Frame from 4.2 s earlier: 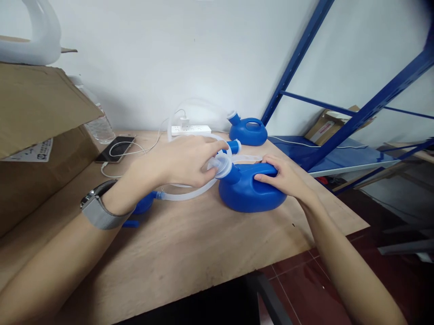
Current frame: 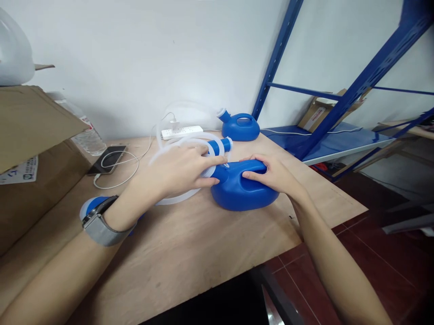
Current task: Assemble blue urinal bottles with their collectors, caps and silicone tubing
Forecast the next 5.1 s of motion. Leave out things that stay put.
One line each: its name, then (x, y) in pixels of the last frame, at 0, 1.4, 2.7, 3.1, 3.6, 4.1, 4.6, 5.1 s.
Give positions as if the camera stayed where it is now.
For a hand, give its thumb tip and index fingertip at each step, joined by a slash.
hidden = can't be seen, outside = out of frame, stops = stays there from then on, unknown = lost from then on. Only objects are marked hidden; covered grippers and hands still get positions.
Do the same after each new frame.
left hand: (216, 177)/(224, 161) (212, 178)/(215, 164) (212, 178)/(225, 165) (213, 179)/(224, 166) (214, 178)/(221, 168) (215, 180)/(221, 169) (216, 179)/(225, 167) (217, 181)/(222, 170)
right hand: (238, 173)/(242, 165) (232, 176)/(223, 169) (233, 178)/(223, 172) (233, 178)/(222, 173) (232, 178)/(222, 171) (228, 172)/(222, 171) (227, 173)/(222, 176) (229, 175)/(224, 176)

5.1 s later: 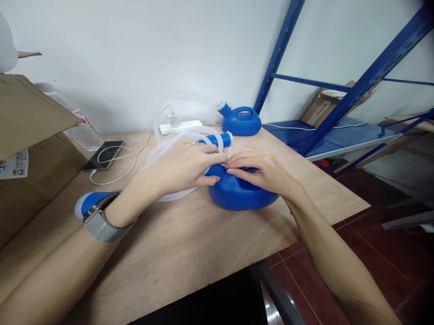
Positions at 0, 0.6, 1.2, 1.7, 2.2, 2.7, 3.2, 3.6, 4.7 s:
blue urinal bottle: (242, 189) (242, 189) (242, 189) (241, 189) (243, 190) (244, 189) (245, 191) (246, 188) (288, 170)
blue collector with handle: (104, 200) (104, 200) (104, 200) (104, 200) (104, 200) (104, 200) (104, 200) (104, 200) (123, 219)
translucent tube with end cap: (174, 140) (171, 140) (174, 140) (169, 139) (182, 139) (207, 138) (193, 135) (160, 171) (187, 163)
left hand: (216, 177)/(221, 166) (217, 178)/(223, 168) (218, 180)/(213, 172) (223, 160)/(217, 170) (219, 161)/(214, 171) (219, 162)/(215, 172) (220, 162)/(219, 168) (188, 167)/(190, 156) (141, 225)/(153, 194)
right hand: (228, 171)/(223, 173) (228, 172)/(224, 173) (227, 174)/(224, 175) (225, 169)/(222, 173) (225, 168)/(222, 170) (226, 171)/(222, 172) (226, 171)/(224, 172) (227, 176)/(224, 163) (288, 148)/(290, 147)

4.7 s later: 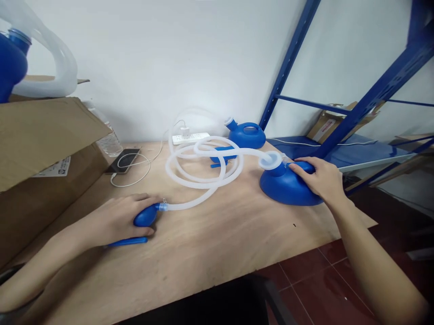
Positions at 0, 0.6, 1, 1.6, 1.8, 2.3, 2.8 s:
blue urinal bottle: (292, 184) (294, 176) (300, 173) (308, 172) (309, 172) (318, 168) (318, 168)
blue collector with handle: (139, 218) (229, 150) (252, 147) (277, 178) (282, 184) (283, 193) (284, 193)
blue collector with handle: (222, 153) (222, 153) (222, 153) (222, 153) (222, 153) (216, 156) (177, 161)
translucent tube with end cap: (202, 172) (252, 115) (266, 124) (264, 141) (264, 146) stops
translucent tube with end cap: (190, 112) (190, 112) (190, 112) (190, 112) (190, 112) (176, 133) (115, 171)
translucent collector cap: (238, 152) (238, 152) (238, 152) (238, 152) (238, 152) (229, 152) (193, 157)
left hand: (153, 226)/(165, 198) (235, 159)/(231, 141) (260, 158)/(254, 148) unknown
right hand: (291, 163)/(294, 162) (296, 152)/(302, 158) (305, 150)/(312, 155) (310, 149)/(317, 153) (313, 149)/(320, 150) (262, 188)/(259, 167) (267, 183)/(269, 176)

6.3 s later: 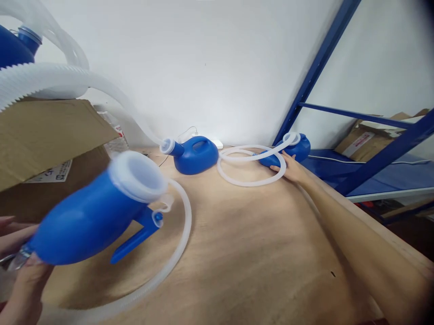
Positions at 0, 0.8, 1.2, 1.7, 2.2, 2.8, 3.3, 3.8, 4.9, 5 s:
blue collector with handle: hidden hidden (208, 219) (197, 232) (174, 212) (174, 217) (165, 210) (171, 216) (176, 220) (176, 220)
translucent tube with end cap: hidden hidden (68, 146) (90, 142) (68, 141) (64, 147) (66, 141) (56, 144) (59, 146) (58, 147)
translucent collector cap: hidden hidden (236, 217) (227, 229) (219, 208) (207, 220) (209, 222) (218, 227) stops
white rim ring: hidden hidden hidden hidden (198, 197) (201, 201) (191, 193) (200, 204) (212, 206) (213, 206)
right hand: (268, 164)/(269, 152) (229, 220)/(223, 169) (211, 234)/(216, 195) (207, 247)/(215, 206) (206, 209)/(219, 187) (187, 239)/(192, 222) (198, 225)/(217, 228) (209, 219)/(202, 204) (214, 219)/(210, 227) (214, 218)/(209, 226)

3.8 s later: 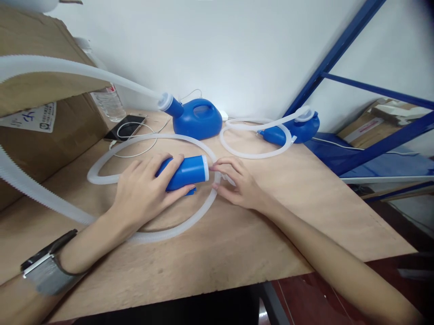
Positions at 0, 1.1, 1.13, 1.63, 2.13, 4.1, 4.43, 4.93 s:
blue urinal bottle: (197, 120) (197, 120) (197, 120) (197, 120) (197, 120) (203, 131) stops
blue collector with handle: (180, 172) (187, 176) (187, 175) (182, 175) (166, 162) (151, 179) stops
translucent tube with end cap: (24, 64) (28, 63) (28, 64) (14, 64) outside (58, 72) (48, 71) (49, 70)
white rim ring: (206, 168) (222, 168) (223, 168) (231, 160) (201, 170) (197, 171) stops
left hand: (190, 183)/(183, 156) (196, 188)/(190, 159) (196, 187)/(190, 158) (191, 189)/(184, 157) (179, 173)/(177, 155) (174, 116)/(169, 128) (171, 118)/(172, 128) (186, 128)/(178, 104)
right hand: (213, 184)/(207, 169) (224, 180)/(217, 189) (224, 178)/(217, 187) (244, 163)/(234, 173) (198, 183)/(199, 183) (189, 108)/(183, 112) (190, 102)/(184, 102) (187, 106)/(193, 81)

